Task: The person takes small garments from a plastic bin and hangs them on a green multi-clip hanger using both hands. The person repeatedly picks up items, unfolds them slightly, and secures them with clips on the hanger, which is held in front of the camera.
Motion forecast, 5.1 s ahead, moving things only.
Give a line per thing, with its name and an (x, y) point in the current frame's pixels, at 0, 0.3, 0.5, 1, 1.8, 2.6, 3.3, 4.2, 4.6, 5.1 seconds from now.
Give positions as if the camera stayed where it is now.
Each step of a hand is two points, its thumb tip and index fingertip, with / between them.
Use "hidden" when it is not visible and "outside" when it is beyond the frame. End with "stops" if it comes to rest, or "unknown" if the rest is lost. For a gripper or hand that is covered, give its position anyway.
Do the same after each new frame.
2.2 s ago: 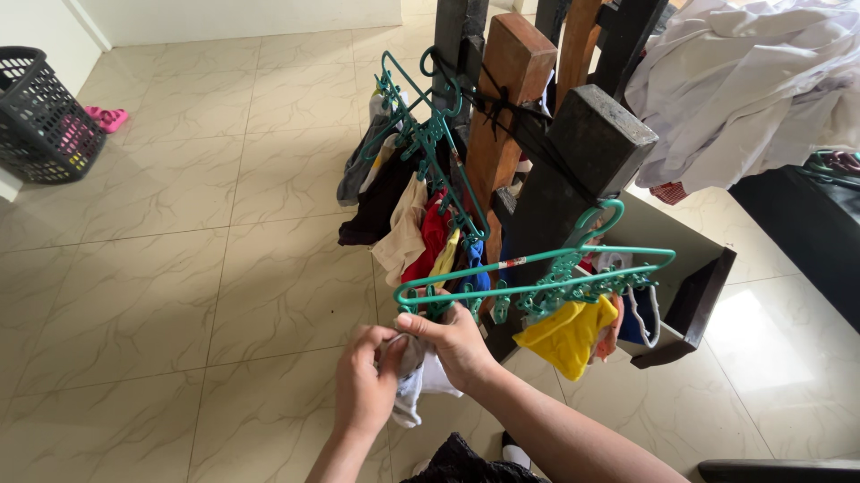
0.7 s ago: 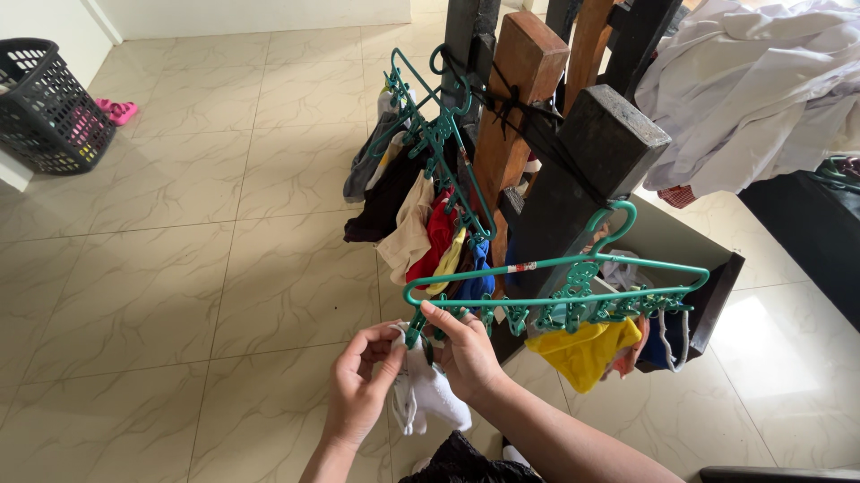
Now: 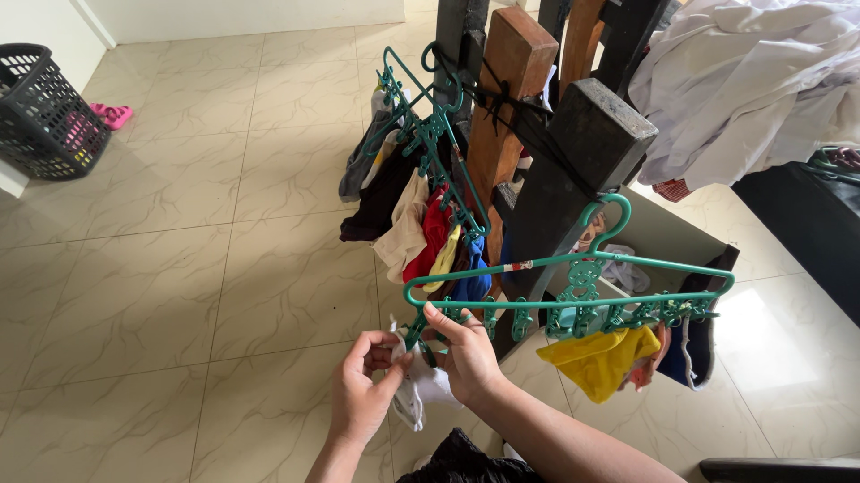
green multi-clip hanger: (578, 283) (580, 284) (580, 286) (574, 280) (568, 277) (560, 266) (563, 265) (552, 259) stops
white sock with dark print: (410, 382) (410, 383) (405, 385) (394, 377) (392, 367) (399, 360) (421, 358) (411, 340) stops
left hand: (409, 356)/(400, 345) (391, 348)/(395, 340) (392, 351)/(387, 326) (390, 345)/(384, 342) (394, 336)/(386, 345) (404, 311)/(391, 322) (427, 339)/(413, 316) (511, 355)/(502, 356) (597, 338)/(590, 325) (611, 325)/(588, 284)
right hand: (431, 307)/(440, 315) (429, 307)/(437, 315) (430, 308)/(436, 315) (430, 309)/(433, 314) (428, 306)/(431, 308) (421, 311)/(420, 304) (438, 346)/(450, 318) (580, 341)/(576, 333) (623, 342)/(616, 328) (618, 333)/(621, 287)

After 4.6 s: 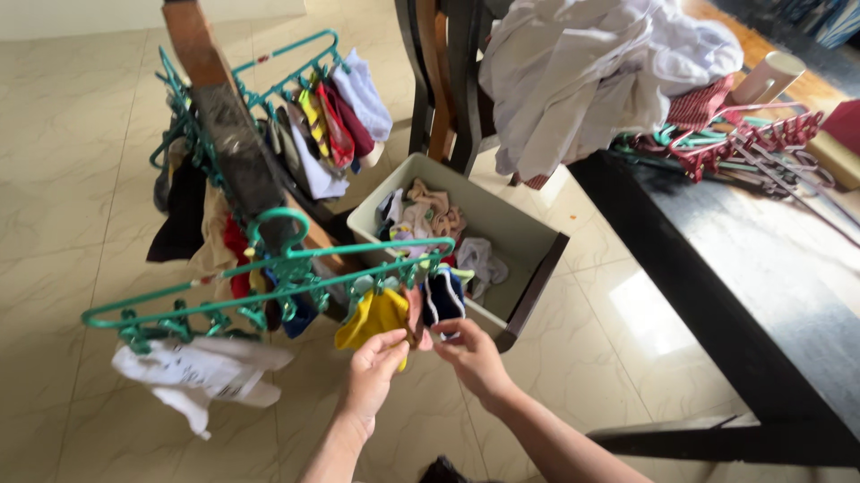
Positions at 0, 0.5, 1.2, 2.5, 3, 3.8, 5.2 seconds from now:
plain white sock: (480, 262) (480, 262) (480, 262) (499, 251) (534, 265) (469, 308) (408, 387)
left hand: (406, 345)/(409, 332) (428, 329)/(408, 290) (489, 315)/(481, 302) (508, 259)/(502, 260) (531, 264)/(517, 236) (463, 373)/(448, 343) (411, 343)/(417, 353)
right hand: (439, 346)/(436, 332) (440, 336)/(450, 289) (491, 304)/(479, 296) (541, 264)/(531, 266) (526, 243)/(515, 243) (477, 302)/(466, 290) (434, 346)/(425, 321)

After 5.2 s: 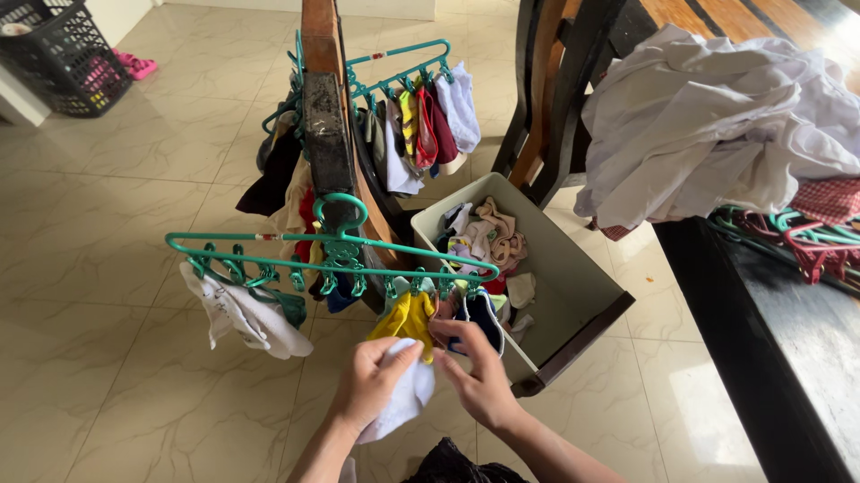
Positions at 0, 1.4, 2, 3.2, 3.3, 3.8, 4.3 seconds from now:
green multi-clip hanger: (339, 255) (339, 255) (364, 263) (324, 263) (327, 264) (329, 261) (340, 265)
plain white sock: (400, 389) (235, 329) (259, 341) (255, 337) (257, 336) (241, 330) (263, 330)
left hand: (416, 347)/(420, 359) (221, 310)/(228, 298) (257, 301)/(269, 308) (246, 315)/(250, 308) (244, 314)/(249, 301) (232, 311)/(234, 305) (250, 300)/(249, 274)
right hand: (439, 358)/(438, 330) (259, 324)/(274, 323) (241, 278)/(260, 261) (220, 283)/(233, 273) (223, 285)/(234, 274) (225, 284)/(241, 276) (254, 316)/(249, 276)

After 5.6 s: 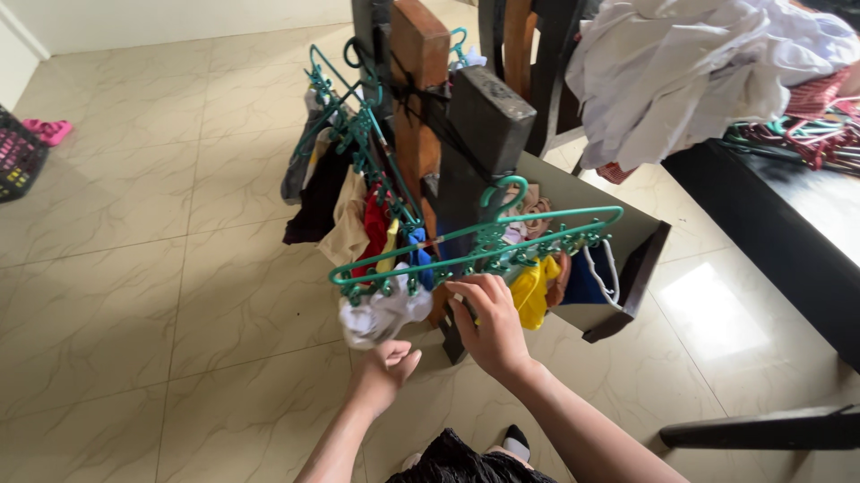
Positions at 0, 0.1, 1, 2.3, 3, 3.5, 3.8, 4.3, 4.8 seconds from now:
black and white sock: hidden hidden hidden hidden hidden (556, 292) (556, 292) (547, 302) (606, 216)
left hand: (418, 354)/(406, 347) (430, 344)/(420, 337) (531, 305)/(489, 263) (518, 337)/(507, 358) (597, 296)/(584, 305) (566, 282)/(555, 280) (541, 300)/(538, 299) (547, 313)/(529, 309) (603, 231)/(595, 226)
right hand: (454, 302)/(451, 284) (475, 305)/(473, 288) (555, 312)/(548, 294) (561, 310)/(559, 308) (597, 273)/(582, 275) (614, 254)/(602, 254) (616, 264)/(606, 261) (614, 276)/(617, 282) (622, 230)/(605, 249)

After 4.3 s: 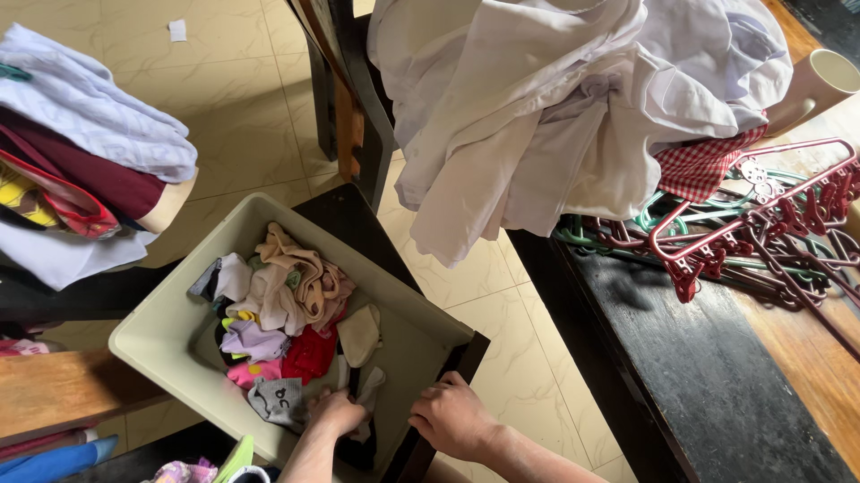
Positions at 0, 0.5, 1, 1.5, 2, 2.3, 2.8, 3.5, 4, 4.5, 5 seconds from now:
black and white sock: (363, 400) (376, 365) outside outside outside outside outside outside outside outside outside
left hand: (362, 414)/(349, 396) (383, 375)/(369, 366) outside/(295, 468) outside outside outside outside outside outside outside outside
right hand: (415, 422)/(423, 425) (424, 363)/(405, 379) (349, 462)/(343, 436) outside outside outside outside outside outside outside outside

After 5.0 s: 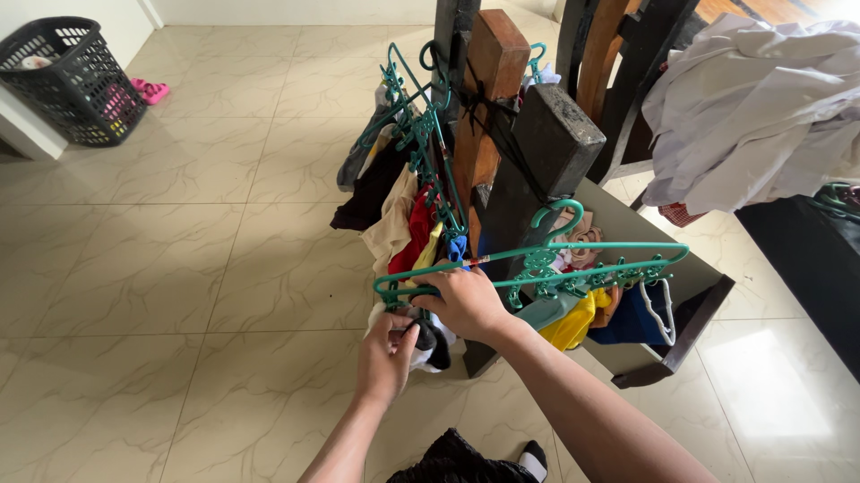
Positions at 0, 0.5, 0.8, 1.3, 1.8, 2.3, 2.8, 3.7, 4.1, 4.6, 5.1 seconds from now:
black and white sock: (427, 343) (435, 355) (427, 351) (418, 367) (424, 363) (420, 350) (431, 361) (427, 365) (412, 323) stops
left hand: (415, 328)/(409, 326) (425, 333)/(420, 329) (413, 338)/(406, 334) (405, 347)/(401, 329) (413, 345)/(405, 338) (414, 337)/(407, 333) (412, 341)/(408, 336) (404, 325)/(405, 324) (412, 338)/(388, 321) (486, 369)/(481, 364) (640, 355)/(634, 356)
right hand: (415, 304)/(417, 280) (421, 317)/(423, 289) (421, 323)/(427, 298) (419, 319)/(421, 305) (418, 322)/(421, 306) (418, 318)/(419, 301) (417, 321)/(417, 305) (420, 326)/(412, 282) (471, 328)/(466, 312) (529, 333)/(524, 318) (656, 326)/(659, 314)

